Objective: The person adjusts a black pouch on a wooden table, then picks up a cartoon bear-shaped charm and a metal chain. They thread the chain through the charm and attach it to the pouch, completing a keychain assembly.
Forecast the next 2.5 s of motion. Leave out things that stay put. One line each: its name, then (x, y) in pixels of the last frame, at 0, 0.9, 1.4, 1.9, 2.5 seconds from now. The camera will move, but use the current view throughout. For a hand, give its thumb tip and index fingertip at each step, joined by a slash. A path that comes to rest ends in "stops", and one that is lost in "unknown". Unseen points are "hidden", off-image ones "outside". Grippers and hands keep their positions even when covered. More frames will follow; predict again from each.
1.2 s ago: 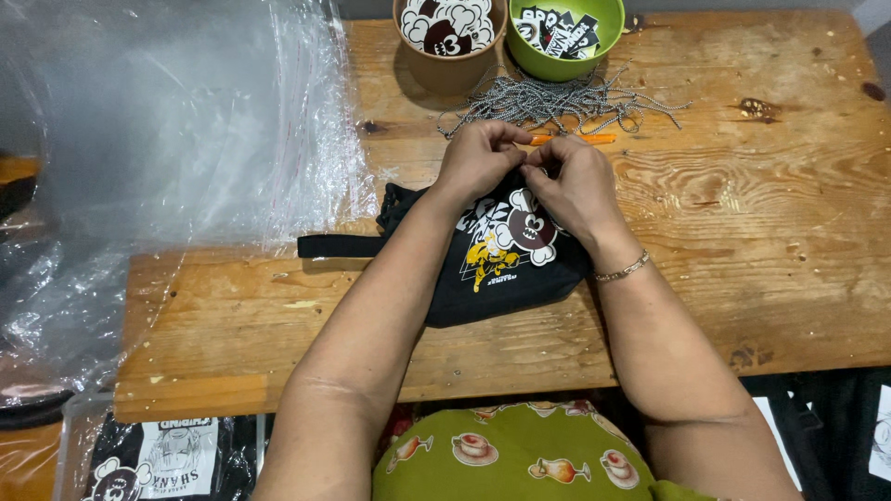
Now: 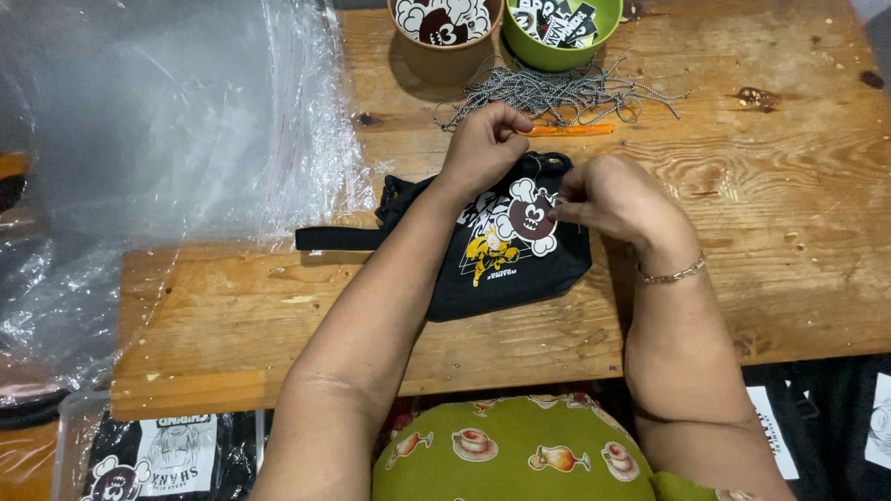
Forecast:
skull-and-crossbones cartoon charm: (530, 218) (530, 215) (533, 212) (532, 196) (538, 190)
thin metal chain: (535, 167) (533, 166) (535, 164) (533, 151) (539, 140)
left hand: (524, 143)/(532, 129) (531, 135)/(540, 118) (531, 131)/(541, 114) (532, 133)/(542, 113) (540, 129)/(546, 110)
right hand: (553, 214)/(563, 216) (548, 205)/(550, 180) (547, 200)/(553, 200) (536, 166)/(543, 176) (568, 147)/(561, 118)

